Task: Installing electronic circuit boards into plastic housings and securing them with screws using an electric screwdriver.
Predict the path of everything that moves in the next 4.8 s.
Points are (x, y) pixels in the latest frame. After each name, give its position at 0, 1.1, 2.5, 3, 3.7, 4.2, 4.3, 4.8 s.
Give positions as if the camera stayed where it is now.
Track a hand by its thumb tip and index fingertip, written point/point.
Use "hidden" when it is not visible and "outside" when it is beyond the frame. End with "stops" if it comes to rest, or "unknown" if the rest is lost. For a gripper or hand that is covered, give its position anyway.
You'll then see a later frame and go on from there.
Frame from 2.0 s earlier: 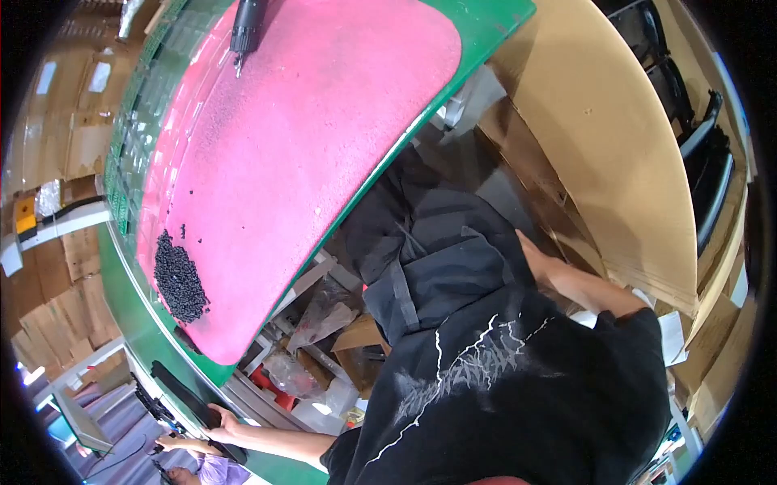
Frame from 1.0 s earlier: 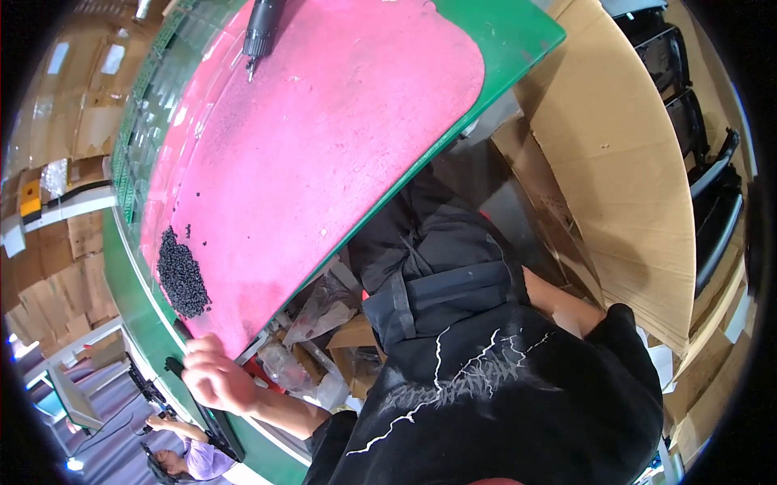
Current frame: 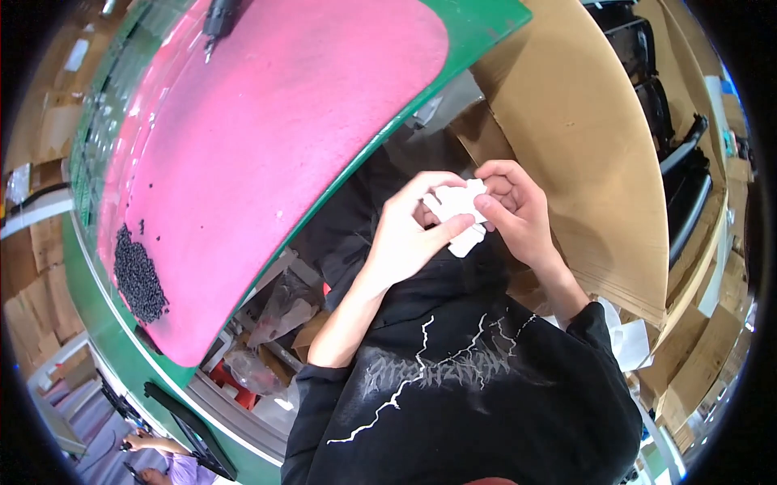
white paper tissue: (459, 212) (492, 414) (435, 222) (498, 222) (467, 365) (465, 405) (505, 418) (654, 385)
open cardboard box of black housings: (601, 152) (601, 152) (601, 152) (601, 152) (613, 128) (541, 80) (529, 73) (504, 34)
left hand: (470, 222)/(461, 182) (366, 433)/(346, 391) (430, 247)/(463, 215) (570, 125)/(570, 132) (664, 299)/(659, 300) (587, 247)/(587, 234) (581, 237)/(581, 227) (596, 245)/(593, 248)
right hand: (476, 200)/(477, 183) (513, 349)/(500, 357) (454, 250)/(465, 234) (537, 235)/(540, 198) (487, 372)/(477, 370) (484, 414)/(482, 412) (523, 420)/(520, 421) (678, 396)/(676, 390)

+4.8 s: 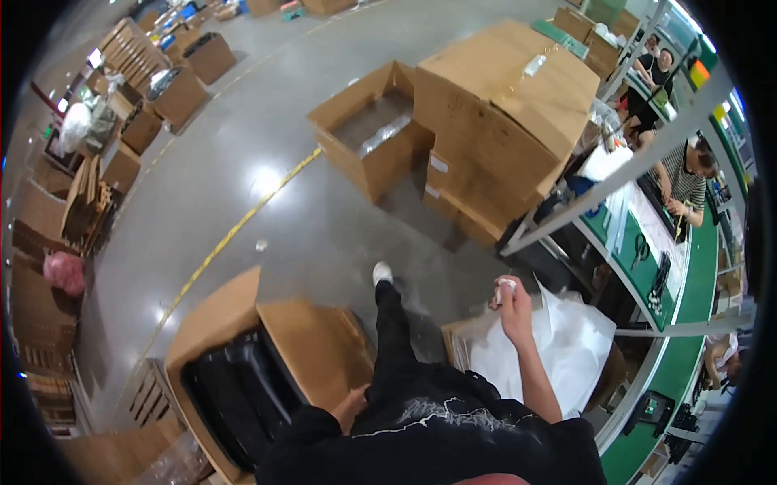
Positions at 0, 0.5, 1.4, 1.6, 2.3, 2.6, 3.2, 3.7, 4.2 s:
white paper tissue: (503, 289) (520, 119) (483, 124) (499, 115) (598, 56) (583, 73) hidden hidden hidden
large taped cardboard box: (504, 103) (504, 103) (514, 98) (516, 101) (542, 79) (540, 84) (532, 94) (522, 110) (500, 105)
left hand: (365, 380)/(368, 381) (317, 240)/(320, 242) (510, 51)/(515, 50) (534, 55)/(533, 49) (521, 55)/(526, 49) (507, 56)/(519, 56) (520, 56)/(528, 52) (523, 44)/(530, 41) (515, 137)/(518, 151)
right hand: (506, 286)/(499, 284) (506, 91)/(503, 98) (481, 114)/(491, 108) (494, 115)/(502, 120) (584, 37)/(589, 34) (537, 81)/(536, 87) (509, 22)/(510, 23) (420, 110)/(432, 120) (318, 244)/(317, 262)

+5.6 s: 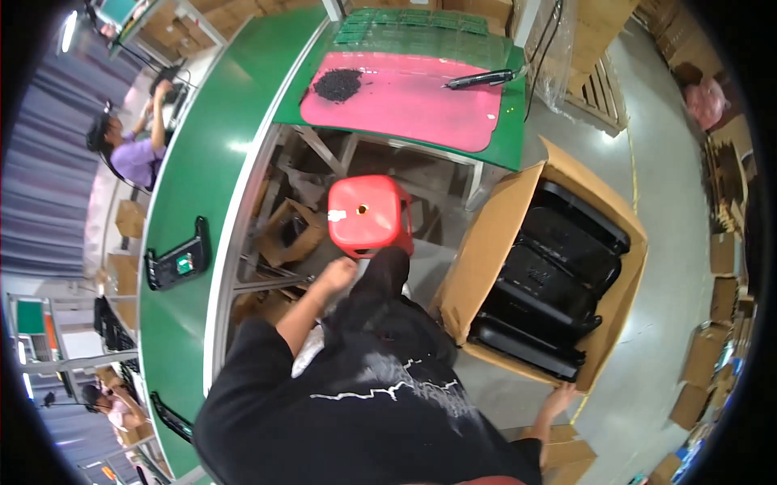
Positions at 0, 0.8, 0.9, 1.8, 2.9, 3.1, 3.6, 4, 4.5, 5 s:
open cardboard box of black housings: (546, 273) (558, 190) (551, 183) (498, 250) (453, 182) stops
red plastic stool: (367, 215) (359, 216) hidden hidden (351, 181) stops
glossy black plastic housing: hidden hidden hidden hidden (667, 301) (487, 140) (416, 118) (410, 112) (404, 109) (404, 109)
left hand: (353, 270)/(355, 268) (360, 209)/(342, 191) (357, 184)/(340, 168) (371, 179)/(373, 177) (349, 98)/(354, 93) (364, 77)/(369, 71) (390, 91)/(400, 87) (378, 85)/(379, 79) (383, 94)/(385, 84) (367, 76)/(369, 62)
right hand: (561, 388)/(565, 383) (534, 209)/(558, 197) (536, 205)/(556, 189) (521, 212)/(530, 221) (687, 277)/(697, 269) (536, 120)/(528, 105) (425, 100)/(426, 94) (422, 95)/(423, 87) (356, 50)/(357, 40) (361, 38)/(362, 35)

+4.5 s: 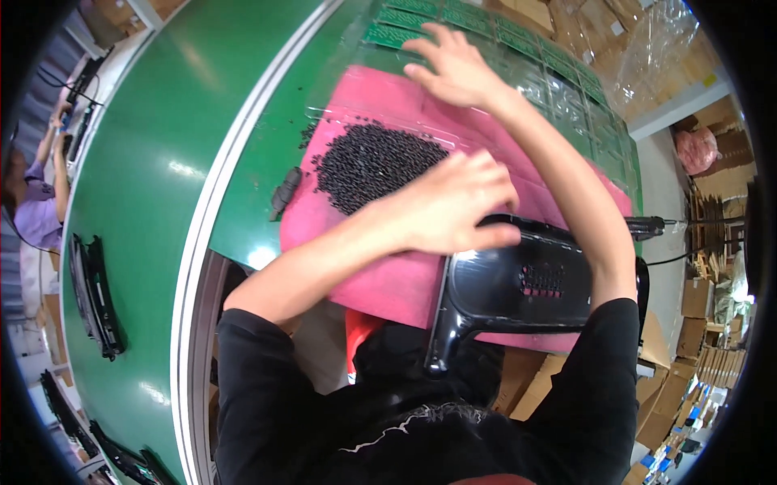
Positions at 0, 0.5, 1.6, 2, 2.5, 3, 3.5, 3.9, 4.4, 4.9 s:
green circuit board: (395, 38) (472, 68) (538, 304) (533, 267) stops
black electric screwdriver: (639, 227) (639, 227) (639, 227) (639, 227) (639, 227) (639, 227) (639, 227) (639, 227) (608, 183) (629, 254)
left hand: (502, 233)/(507, 204) (478, 177)/(515, 157) (484, 301)/(531, 259) (477, 277)/(512, 233) (470, 274)/(504, 229) (472, 276)/(507, 232) (478, 275)/(514, 229) (450, 147)/(451, 124) (440, 170)/(450, 160) (521, 229)/(531, 218)
right hand: (411, 68)/(412, 44) (482, 61)/(481, 50) (558, 327)/(570, 310) (548, 301)/(566, 264) (544, 290)/(560, 258) (546, 293)/(562, 261) (548, 293)/(563, 255) (665, 245)/(661, 239) (605, 162)/(603, 161) (681, 245)/(664, 215)

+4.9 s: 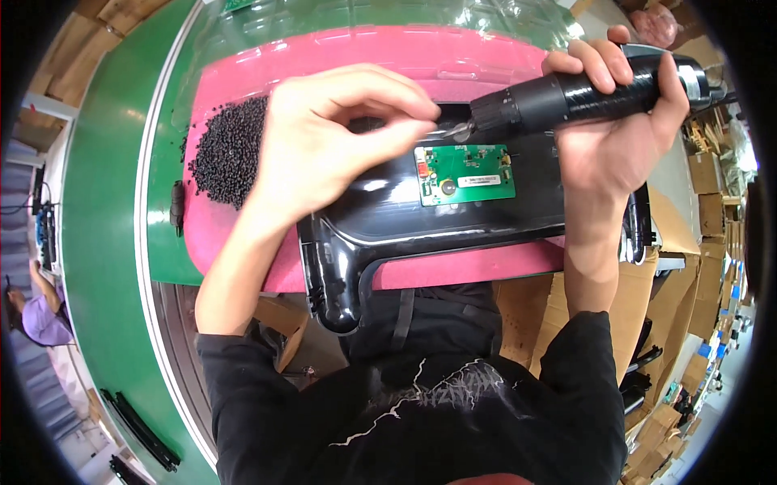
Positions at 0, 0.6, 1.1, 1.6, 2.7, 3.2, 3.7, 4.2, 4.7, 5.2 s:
black electric screwdriver: (589, 95) (599, 187) (575, 184) (604, 144) (574, 121) (566, 158) (556, 151) (539, 126) (489, 94) (509, 107)
left hand: (418, 133)/(422, 112) (440, 170)/(434, 144) (424, 162)/(426, 161) (416, 142)/(420, 125) (385, 161)/(421, 148) (425, 178)/(442, 134) (371, 97)/(375, 98) (417, 117)/(391, 133) (411, 158)/(405, 147) (407, 135)/(396, 138)
right hand: (669, 70)/(622, 32) (727, 233)/(698, 163) (699, 197)/(646, 132) (691, 149)/(635, 98) (640, 103)/(574, 70) (678, 148)/(637, 112) (665, 188)/(617, 103) (622, 116)/(547, 73) (544, 40)/(476, 44) (585, 67)/(506, 44)

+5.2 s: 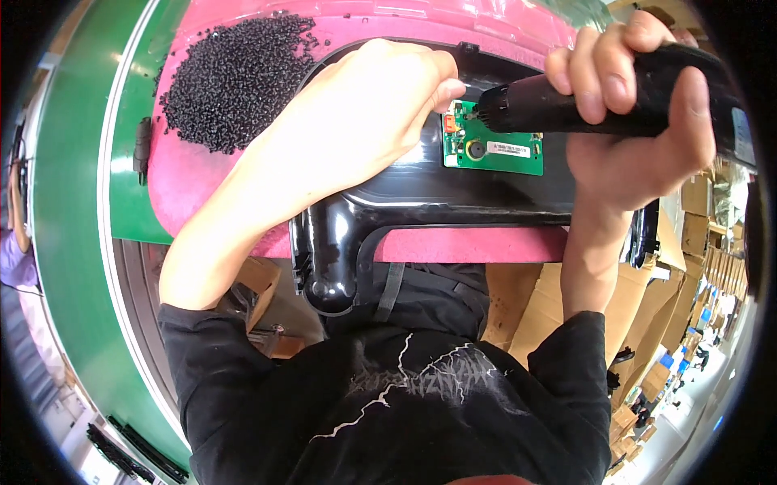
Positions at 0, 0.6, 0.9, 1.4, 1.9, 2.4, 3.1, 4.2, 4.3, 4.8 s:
glossy black plastic housing: (476, 143) (476, 143) (476, 143) (476, 143) (476, 143) (476, 143) (476, 143) (476, 143) (476, 143) (466, 129)
black electric screwdriver: (613, 101) (583, 47) (609, 93) (627, 147) (607, 153) (598, 163) (645, 196) (677, 169) (675, 164) (642, 56)
left hand: (455, 90)/(436, 91) (443, 105)/(433, 91) (444, 114)/(433, 99) (471, 123)/(471, 102) (460, 104)/(446, 94) (460, 115)/(444, 91) (481, 168)/(494, 137) (461, 333)/(472, 292) (408, 345)/(415, 306) (295, 175)/(271, 212)
right hand: (707, 106)/(636, 36) outside (637, 56)/(626, 23) (741, 202)/(736, 157) (689, 189)/(661, 94) (598, 161)/(590, 89) (736, 287)/(745, 211) (673, 138)/(657, 108) (681, 141)/(658, 100) unknown

